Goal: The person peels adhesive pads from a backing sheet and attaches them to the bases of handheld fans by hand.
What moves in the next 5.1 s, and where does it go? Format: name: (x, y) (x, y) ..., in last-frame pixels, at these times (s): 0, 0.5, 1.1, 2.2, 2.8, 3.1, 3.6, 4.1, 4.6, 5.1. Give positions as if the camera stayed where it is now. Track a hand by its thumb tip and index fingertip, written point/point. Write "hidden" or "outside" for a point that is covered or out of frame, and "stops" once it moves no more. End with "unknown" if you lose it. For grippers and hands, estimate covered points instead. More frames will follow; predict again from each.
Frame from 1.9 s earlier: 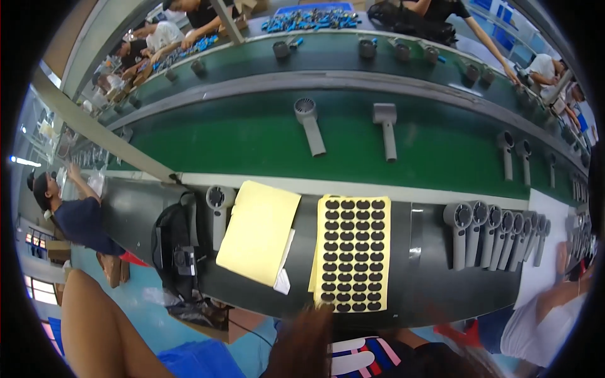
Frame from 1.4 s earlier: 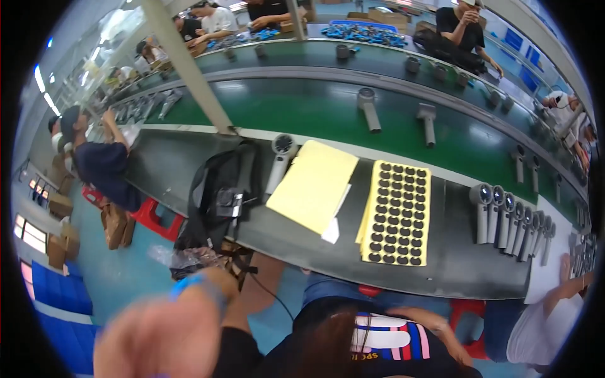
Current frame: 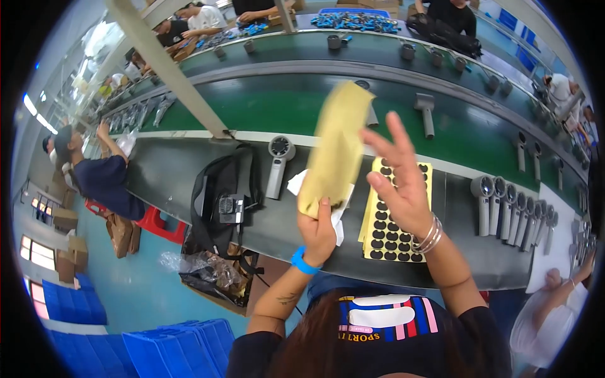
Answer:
yellow backing sheet with few pads: (336, 149) (410, 181) (396, 207) stops
white cloth: (336, 215) (336, 215) (325, 194) (400, 176) stops
gray handheld fan: (483, 203) (483, 203) (483, 203) (484, 204) (487, 202) (464, 226) (364, 226) (445, 232) (447, 294) (406, 274)
left hand: (327, 200)/(318, 175) (382, 228)/(380, 206) (322, 209)/(322, 198) (375, 194)/(381, 183) (379, 196)/(384, 189) (414, 236)/(429, 211) (371, 215)/(375, 212) (432, 265)/(437, 236) (477, 325)/(485, 308) (435, 288)/(449, 276)
right hand: (369, 174)/(386, 121) (426, 194)/(436, 169) (417, 215)/(423, 191) (476, 225)/(489, 219) (479, 219)/(494, 213) (456, 239)/(468, 212) (412, 238)/(421, 214) (415, 235)/(415, 228) (414, 236)/(415, 227) (443, 144)/(432, 128)

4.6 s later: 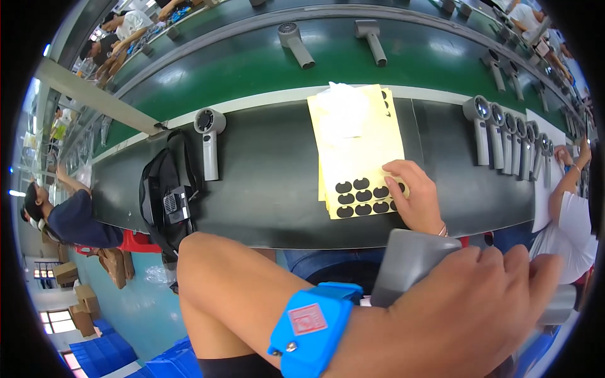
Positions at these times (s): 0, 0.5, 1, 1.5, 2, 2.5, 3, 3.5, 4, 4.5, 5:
gray handheld fan: (444, 274) (373, 248) (286, 125) (341, 122) (350, 144) (346, 140) (339, 150) (311, 143) (260, 136) (253, 140) (253, 140)
gray handheld fan: (372, 40) (372, 40) (380, 51) (382, 92) (382, 104) (377, 115) (372, 125) (370, 121) (392, 101) (345, 151) (315, 169)
black adhesive pad: hidden hidden (396, 60) (395, 112) (388, 139) (383, 144) (378, 149) (383, 151) (404, 132) (356, 165) (342, 196)
left hand: (496, 313)/(507, 288) (426, 258)/(444, 240) (318, 127)/(308, 112) (381, 116)/(363, 103) (391, 152)/(364, 131) (389, 160)/(364, 131) (379, 169)/(361, 131) (332, 149)/(319, 123) (270, 162)/(286, 143) (349, 165)/(324, 113) (347, 165)/(341, 161)
right hand: (388, 182)/(387, 170) (401, 69)/(383, 52) (392, 68)/(382, 44) (393, 123)/(384, 85) (395, 145)/(379, 107) unknown

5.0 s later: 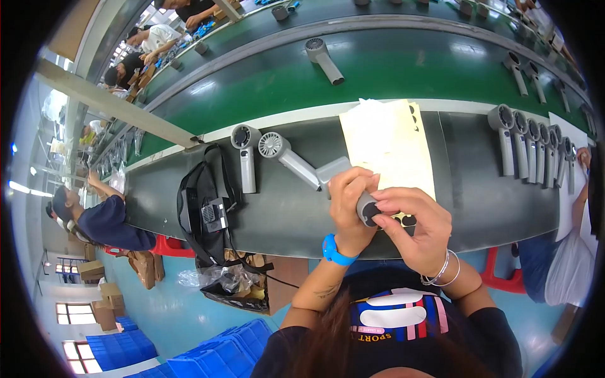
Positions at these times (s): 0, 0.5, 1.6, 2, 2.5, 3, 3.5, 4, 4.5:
gray handheld fan: (348, 187) (339, 190) (346, 190) (356, 190) (358, 188) (375, 176) (391, 174) stops
black adhesive pad: (372, 214) (379, 214) (390, 218) (393, 218) (392, 218) (426, 202) (431, 205) (418, 209) (425, 208)
left hand: (377, 182)/(371, 180) (375, 182)/(367, 177) (384, 191)/(378, 175) (389, 183)/(384, 187) (390, 184)/(385, 177) (400, 197)/(388, 169) (395, 203)/(410, 177) (407, 215)/(413, 183) (405, 221)/(413, 181)
right hand: (378, 220)/(382, 205) (385, 216)/(387, 207) (391, 210)/(396, 210) (393, 216)/(400, 206) (397, 224)/(396, 230) (425, 209)/(431, 193) (426, 212)/(437, 201) (422, 218)/(430, 209) (428, 213)/(438, 197)

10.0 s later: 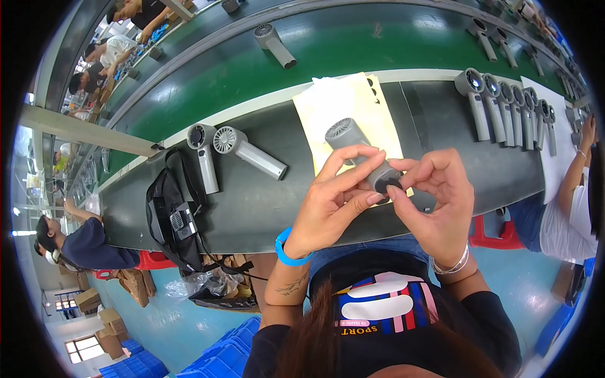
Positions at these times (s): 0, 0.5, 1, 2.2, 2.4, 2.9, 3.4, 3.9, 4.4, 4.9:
gray handheld fan: (360, 155) (361, 154) (360, 153) (359, 151) (360, 152) (362, 152) (362, 152) (364, 152) (351, 143) (352, 144)
black adhesive pad: (388, 185) (389, 185) (385, 182) (383, 178) (384, 178) (389, 179) (391, 179) (395, 181) (365, 159) (369, 161)
left hand: (375, 198)/(383, 157) (377, 198)/(385, 158) (371, 193)/(385, 156) (370, 190)/(383, 152) (370, 190)/(383, 150) (376, 192)/(388, 152) (376, 193)/(390, 153) (382, 192)/(395, 155) (348, 172)/(366, 138) (355, 173)/(369, 137)
right hand: (394, 191)/(417, 173) (395, 191)/(416, 174) (401, 193)/(412, 169) (402, 177)/(404, 173) (399, 182)/(402, 179) (402, 178)/(416, 162) (403, 178)/(425, 154) (408, 177)/(422, 151) (392, 165)/(386, 132) (384, 155)/(378, 139)

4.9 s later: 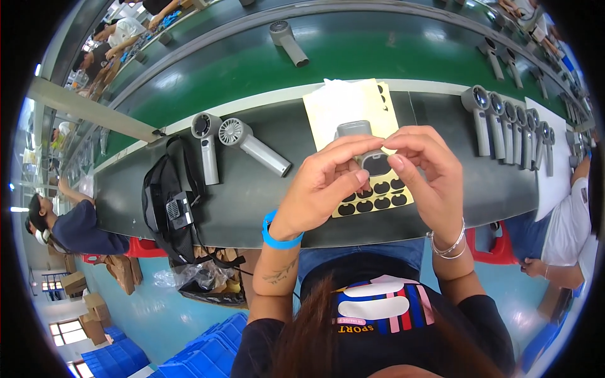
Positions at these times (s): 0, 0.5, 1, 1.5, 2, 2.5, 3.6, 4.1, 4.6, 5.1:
black adhesive pad: (377, 165) (373, 165) (364, 167) (363, 168) (350, 167) (365, 162) (369, 157) (373, 162) (370, 176) (368, 171)
left hand: (363, 175)/(379, 142) (373, 173)/(377, 143) (369, 172)/(372, 146) (373, 173)/(371, 150) (369, 162)/(371, 150) (362, 151)/(373, 142) (351, 153)/(371, 135) (356, 154)/(377, 139) (388, 172)/(351, 119) (371, 161)/(357, 120)
right hand: (393, 160)/(388, 145) (395, 165)/(389, 144) (388, 173)/(380, 155) (390, 170)/(379, 158) (385, 170)/(372, 157) (385, 167)/(376, 146) (388, 153)/(376, 145) (378, 172)/(382, 147) (373, 188)/(385, 161) (363, 184)/(391, 136)

